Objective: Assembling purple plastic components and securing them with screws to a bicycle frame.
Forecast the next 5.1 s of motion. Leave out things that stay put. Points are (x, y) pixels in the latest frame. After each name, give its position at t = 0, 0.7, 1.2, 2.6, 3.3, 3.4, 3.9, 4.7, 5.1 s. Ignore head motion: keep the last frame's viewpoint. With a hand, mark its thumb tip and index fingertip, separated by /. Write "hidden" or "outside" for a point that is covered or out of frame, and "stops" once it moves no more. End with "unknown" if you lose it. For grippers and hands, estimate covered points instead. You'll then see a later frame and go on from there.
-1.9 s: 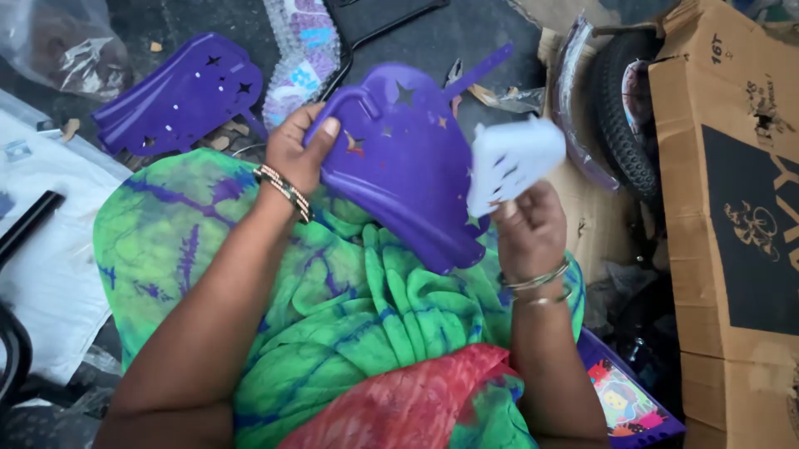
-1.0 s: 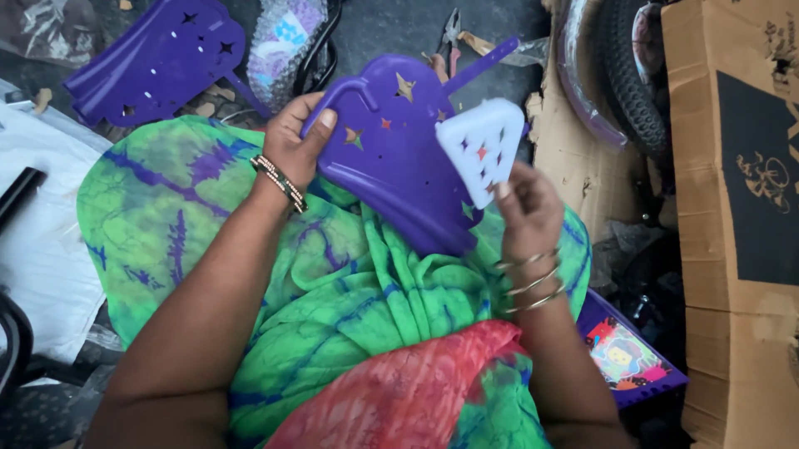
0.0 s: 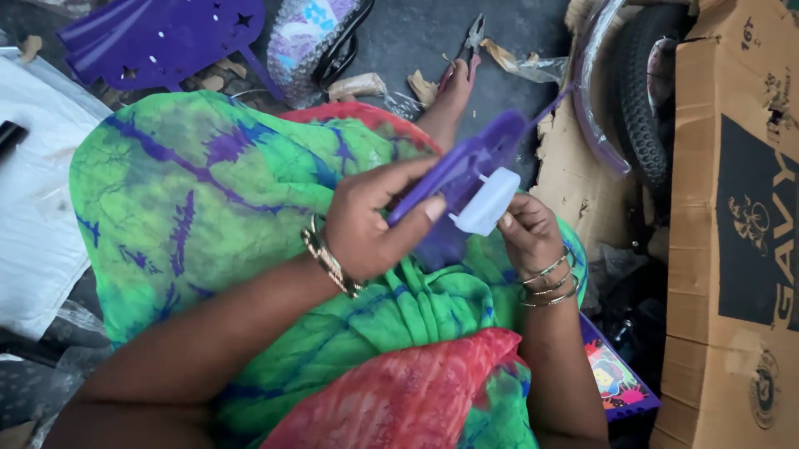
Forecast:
purple plastic side panel with star cutouts: (456, 181) (442, 166) (442, 163) (449, 169) (449, 168) (453, 173) (454, 171) (460, 172) (461, 172)
white triangular insert with star cutouts: (488, 202) (470, 187) (472, 188) (482, 195) (481, 199) stops
left hand: (437, 201)/(439, 158) (425, 203)/(433, 160) (423, 199)/(428, 177) (445, 210)/(436, 176) (445, 213)/(436, 184) (447, 215)/(440, 181) (456, 229)/(437, 181) (453, 223)/(438, 192) (452, 221)/(438, 190)
right hand: (502, 218)/(500, 204) (488, 210)/(485, 198) (494, 208)/(493, 197) (500, 191)/(509, 182) (500, 192)/(523, 152) (509, 190)/(521, 145) (510, 178)/(509, 146) (501, 200)/(533, 152) (502, 202)/(546, 156)

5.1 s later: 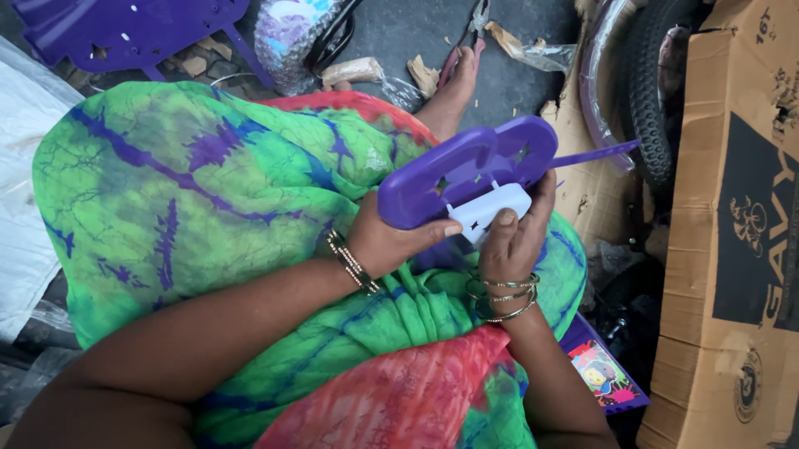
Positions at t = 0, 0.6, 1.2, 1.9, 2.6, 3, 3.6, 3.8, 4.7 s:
purple plastic side panel with star cutouts: (466, 177) (468, 181) (472, 184) (469, 184) (442, 168) (439, 169) (431, 173) stops
white triangular insert with star cutouts: (488, 211) (490, 219) (491, 224) (487, 219) (472, 183) (471, 179) (459, 180) (457, 178) (458, 191)
left hand: (454, 229)/(440, 194) (453, 231)/(443, 187) (453, 235)/(442, 197) (455, 231)/(445, 200) (427, 170)/(428, 189) (426, 164)/(429, 182) (427, 180)/(432, 168) (421, 176)/(429, 169) (427, 180)/(431, 167)
right hand: (507, 213)/(553, 166) (502, 212)/(534, 172) (499, 215)/(519, 178) (498, 212)/(525, 183) (456, 201)/(478, 160) (451, 199)/(468, 157) (442, 206)/(449, 163) (448, 204)/(448, 160) (438, 200)/(448, 172)

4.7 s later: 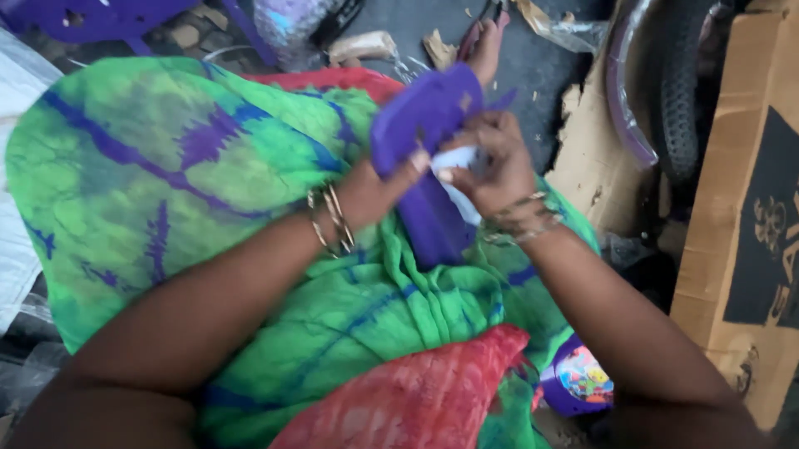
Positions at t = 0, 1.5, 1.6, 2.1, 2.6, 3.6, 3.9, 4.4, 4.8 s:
purple plastic side panel with star cutouts: (427, 152) (421, 138) (420, 135) (427, 134) (430, 134) (421, 130) (424, 126) (450, 155) (502, 197)
white triangular insert with star cutouts: (456, 168) (455, 154) (454, 151) (458, 159) (459, 157) (451, 153) (452, 149) (468, 194) (517, 224)
left hand: (421, 157)/(428, 142) (417, 134)/(417, 118) (419, 145)/(420, 129) (432, 159)/(425, 134) (431, 157)/(427, 139) (430, 133)/(422, 111) (426, 139)/(422, 125) (436, 194)/(431, 155) (483, 252)/(474, 202)
right hand: (435, 178)/(446, 148) (452, 161)/(460, 131) (451, 159)/(464, 128) (456, 173)/(473, 132) (445, 192)/(473, 129) (445, 176)/(449, 135) (438, 173)/(458, 137) (449, 222)/(506, 178) (513, 244)/(566, 179)

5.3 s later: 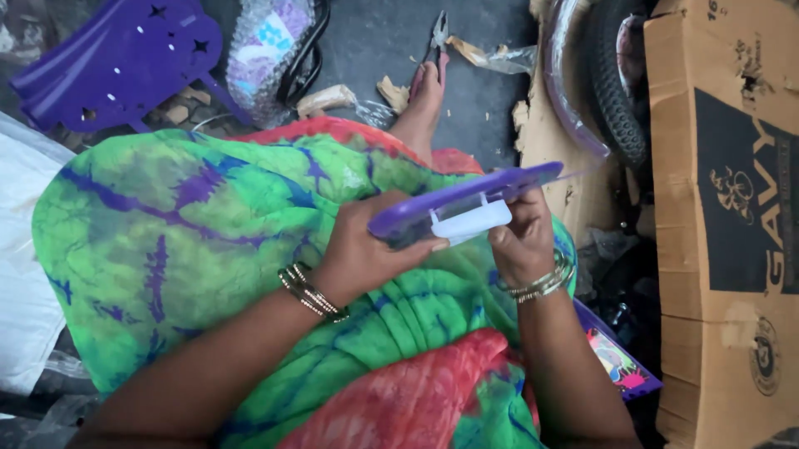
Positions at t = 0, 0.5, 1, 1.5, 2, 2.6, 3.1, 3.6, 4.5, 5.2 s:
purple plastic side panel with star cutouts: (462, 202) (470, 196) (463, 191) (447, 187) (440, 176) (446, 179) (434, 180) (382, 180) (383, 177) (387, 183)
white triangular insert with star cutouts: (472, 222) (473, 229) (469, 227) (461, 221) (460, 210) (461, 209) (451, 193) (414, 169) (409, 164) (411, 174)
left hand: (442, 248)/(424, 217) (444, 238)/(431, 198) (442, 231)/(432, 197) (444, 227)/(419, 184) (419, 204)/(412, 190) (419, 204)/(416, 197) (414, 196)/(410, 185) (345, 128)/(363, 132) (391, 181)/(400, 186) (393, 200)/(400, 196)
right hand: (502, 230)/(507, 184) (493, 232)/(508, 199) (470, 230)/(499, 193) (453, 245)/(525, 196) (434, 222)/(456, 187) (434, 219)/(451, 183) (430, 214)/(444, 169) (424, 239)/(428, 186) (423, 220)/(426, 176) (424, 235)/(422, 188)

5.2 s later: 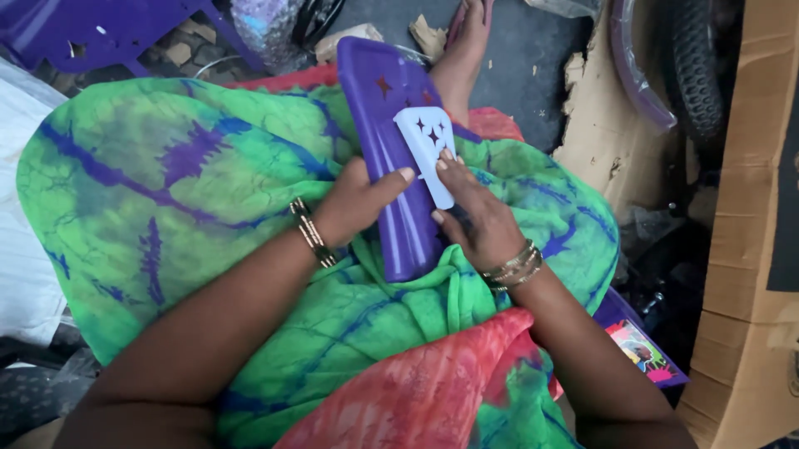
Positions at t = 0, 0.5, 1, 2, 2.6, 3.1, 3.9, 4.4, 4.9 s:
purple plastic side panel with star cutouts: (399, 156) (424, 127) (462, 129) (432, 125) (433, 127) (436, 119) (482, 155) (469, 172) (473, 214)
white triangular insert with star cutouts: (427, 147) (462, 140) (475, 163) (418, 139) (421, 140) (426, 142) (475, 177) (461, 192) (492, 181)
left hand: (405, 175)/(413, 170) (419, 183)/(424, 167) (428, 203)/(418, 193) (424, 176)/(398, 106) (419, 173)/(411, 112) (421, 174)/(411, 110) (423, 198)/(374, 136) (434, 212)/(429, 170) (434, 252)/(441, 253)
right hand: (438, 216)/(439, 164) (464, 169)/(499, 137) (451, 193)/(466, 148) (470, 197)/(483, 108) (468, 196)/(474, 107) (469, 201)/(478, 121) (493, 179)/(510, 147) (468, 214)/(508, 161) (544, 211)/(592, 203)

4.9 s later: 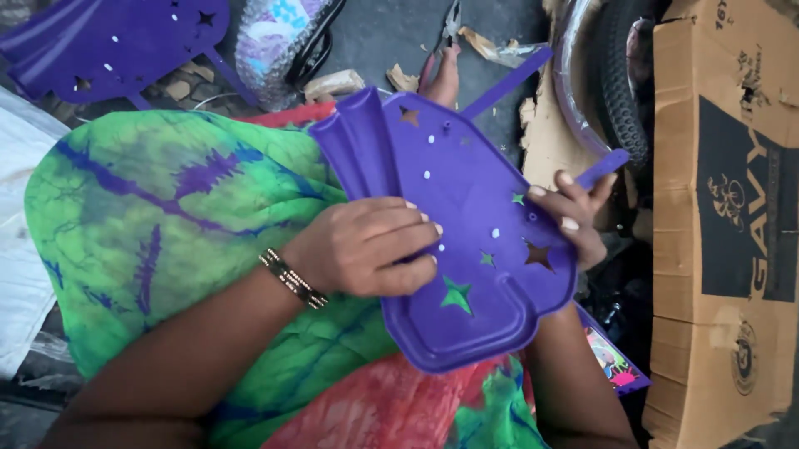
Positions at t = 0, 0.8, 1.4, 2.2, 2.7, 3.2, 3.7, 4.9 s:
purple plastic side panel with star cutouts: (456, 231) (548, 189) (418, 168) (424, 166) (480, 128) (611, 122) outside outside
white triangular insert with star cutouts: (472, 202) (511, 189) (434, 176) (428, 173) (475, 160) (606, 159) outside hidden
black metal carrier with bubble-wrapped seat: (285, 37) (285, 37) (285, 37) outside outside outside outside outside
left hand: (421, 264)/(427, 265) (416, 214)/(338, 83) (372, 164)/(371, 169) (322, 76)/outside (276, 92)/(275, 4) (217, 59)/outside (347, 24)/outside outside
right hand: (519, 229)/(560, 221) (547, 208)/(578, 205) (465, 232)/(451, 227) (458, 245)/(457, 217) (491, 225)/(505, 194) (593, 213)/(585, 207) (512, 71)/(508, 71) outside

